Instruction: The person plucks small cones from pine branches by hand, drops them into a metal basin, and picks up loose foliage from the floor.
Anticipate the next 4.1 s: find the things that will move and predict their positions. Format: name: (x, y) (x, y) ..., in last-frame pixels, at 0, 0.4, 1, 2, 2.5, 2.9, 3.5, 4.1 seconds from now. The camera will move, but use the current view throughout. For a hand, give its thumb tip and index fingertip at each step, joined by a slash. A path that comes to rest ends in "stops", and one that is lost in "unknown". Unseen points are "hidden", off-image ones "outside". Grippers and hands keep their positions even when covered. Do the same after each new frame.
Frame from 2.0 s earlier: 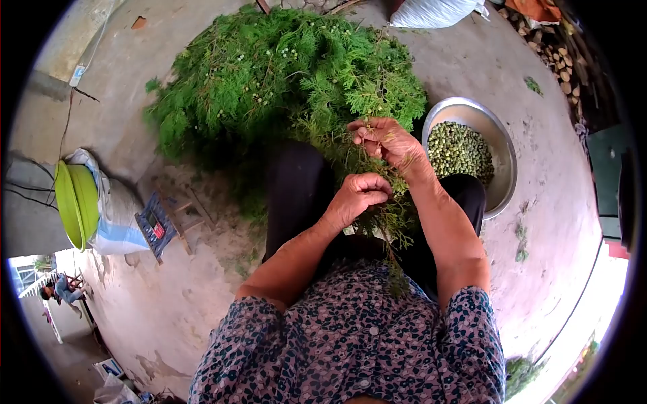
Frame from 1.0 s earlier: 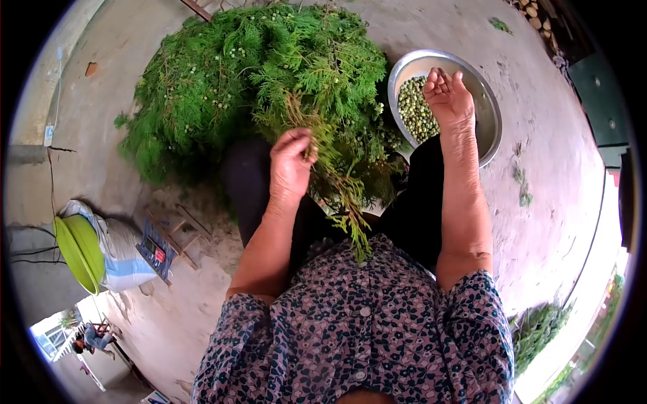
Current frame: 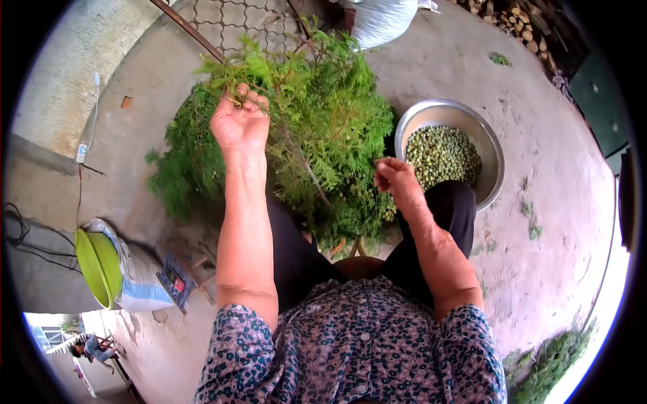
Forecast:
leafy green conifer branch: (301, 126) (311, 78) (358, 51) (387, 44) (277, 109) (265, 121) (279, 123) (270, 130)
left hand: (230, 92)/(233, 84) (229, 56)/(229, 49) (277, 16)/(268, 4) (320, 169)/(323, 161) (331, 137)/(330, 134) (319, 140)/(317, 138) (313, 145)/(314, 141) (309, 145)/(310, 144)
right hand: (380, 163)/(375, 163) (339, 199)/(349, 165) (338, 183)/(344, 173) (365, 158)/(366, 158) (361, 176)/(360, 158) (356, 180)/(356, 164) (348, 187)/(347, 179) (351, 186)/(362, 178)

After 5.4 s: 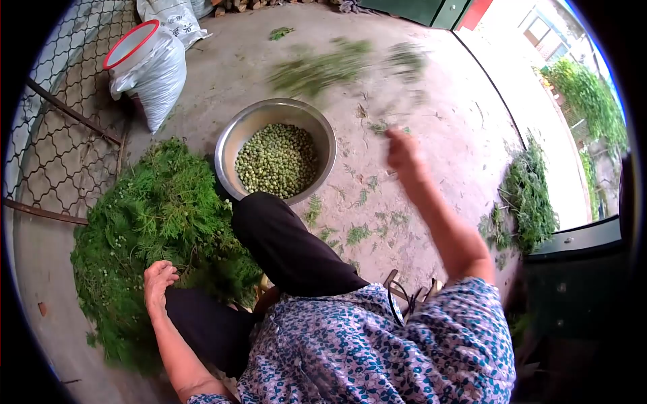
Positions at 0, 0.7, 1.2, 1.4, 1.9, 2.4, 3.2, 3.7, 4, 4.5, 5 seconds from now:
left hand: (170, 266)/(170, 264) (143, 296)/(144, 293) (142, 325)/(142, 321) (136, 323)/(136, 318) (141, 313)/(142, 308) (139, 316)/(140, 310) (137, 347)/(135, 338) (134, 351)/(130, 341) (133, 352)/(131, 341) (133, 351)/(130, 343) (134, 354)/(133, 347)
right hand: (394, 128)/(391, 136) (363, 142)/(358, 142) (290, 154)/(286, 153) (252, 161)/(248, 160) (193, 272)/(192, 274) (234, 297)/(234, 300) (291, 275)/(289, 275) (274, 292)/(269, 287) (271, 290)/(263, 290) (241, 312)/(240, 312) (224, 304)/(223, 306)

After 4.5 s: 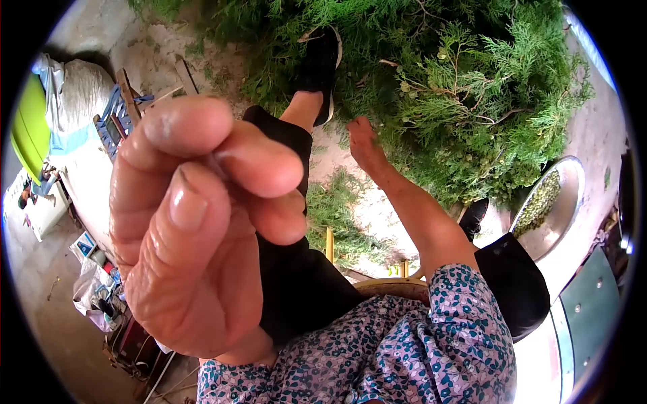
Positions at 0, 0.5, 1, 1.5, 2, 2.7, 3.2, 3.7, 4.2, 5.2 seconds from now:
left hand: (168, 182)/(197, 106) (166, 199)/(183, 135) (177, 228)/(189, 163) (149, 135)/(171, 70) (180, 64)/(201, 18) (99, 206)/(100, 149) (102, 221)/(107, 163) (108, 213)/(110, 158) (99, 211)/(91, 151) (114, 216)/(100, 153)
right hand: (350, 136)/(348, 131) (355, 105)/(351, 102) (354, 84)/(348, 76) (389, 125)/(385, 118) (556, 195)/(562, 193) (343, 80)/(331, 68) (362, 90)/(374, 86) (349, 78)/(349, 68) (337, 131)/(329, 126) (342, 147)/(331, 129)

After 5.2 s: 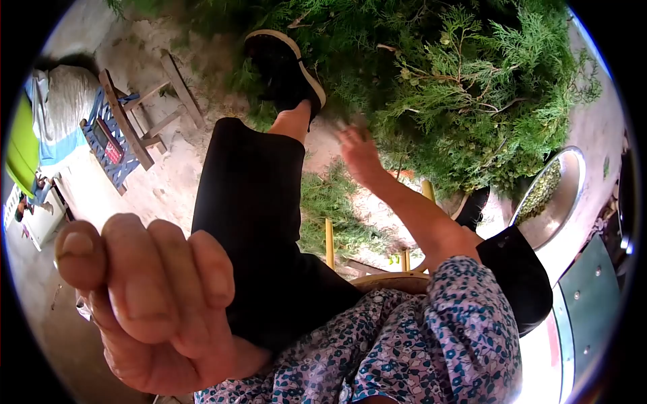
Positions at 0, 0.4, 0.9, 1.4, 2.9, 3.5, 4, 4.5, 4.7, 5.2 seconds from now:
handful of small green cones: hidden hidden hidden hidden (384, 138) (359, 137) hidden hidden hidden hidden
left hand: (124, 323)/(80, 238) (117, 309)/(84, 230) (136, 313)/(115, 212) (158, 329)/(140, 227) (153, 316)/(151, 244) (181, 337)/(163, 240) (201, 287)/(219, 206) (214, 281)/(251, 199) (208, 284)/(243, 195) (273, 281)/(343, 158)
right hand: (349, 147)/(337, 129) (398, 152)/(393, 141) (385, 142)/(390, 140) (389, 130)/(391, 125) (384, 130)/(378, 127) (354, 135)/(355, 129) (414, 159)/(417, 155) (402, 152)/(401, 146) (406, 156)/(409, 148) (400, 144)/(407, 142)

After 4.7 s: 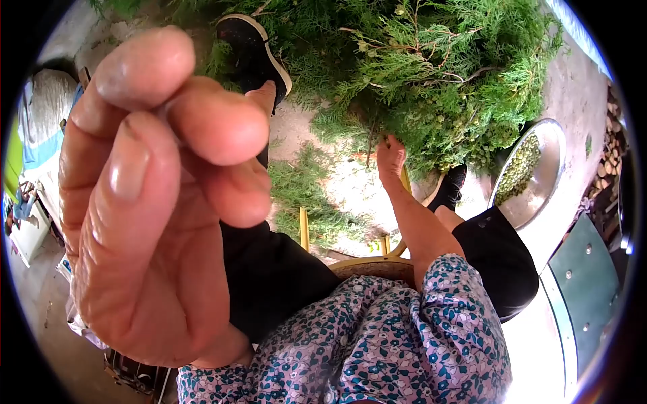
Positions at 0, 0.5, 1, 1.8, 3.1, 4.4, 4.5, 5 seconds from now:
handful of small green cones: hidden hidden (406, 152) (439, 279) (446, 311) (500, 282) (489, 280) (569, 287)
left hand: (112, 148)/(152, 63) (147, 107)/(218, 15) (179, 83)/outside (439, 236)/(470, 235) (460, 301)/(464, 294) (504, 280)/(513, 270) (505, 271)/(511, 263) (581, 300)/(576, 271)
right hand: (378, 140)/(381, 132) (373, 131)/(379, 129) (402, 147)/(399, 142) (436, 304)/(492, 277) (492, 303)/(487, 297) (522, 288)/(521, 289) (518, 283)/(516, 286) (466, 257)/(462, 248)

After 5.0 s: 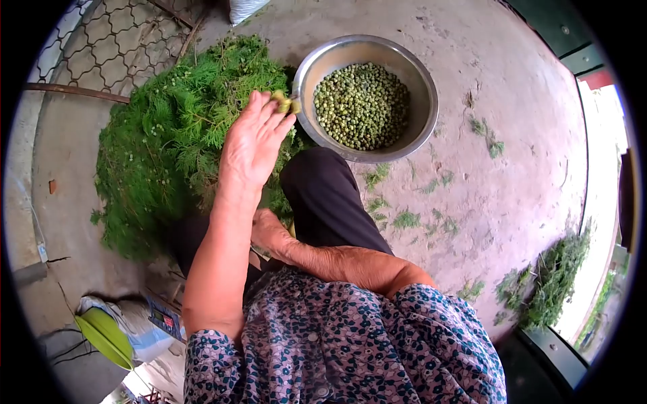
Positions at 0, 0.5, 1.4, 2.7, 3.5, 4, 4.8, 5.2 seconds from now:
left hand: (253, 95)/(274, 97) (190, 159)/(192, 143) (340, 135)/(345, 127) (320, 123)/(326, 117) (317, 118)/(312, 98) (328, 164)/(331, 160) (183, 230)/(184, 218) (235, 296)/(236, 291)
right hand: (238, 230)/(237, 229) (259, 189)/(253, 182) (367, 93)/(366, 90) (363, 80)/(360, 73) (362, 88)/(354, 90) (351, 143)/(342, 147) (355, 169)/(353, 164) (265, 177)/(259, 172)

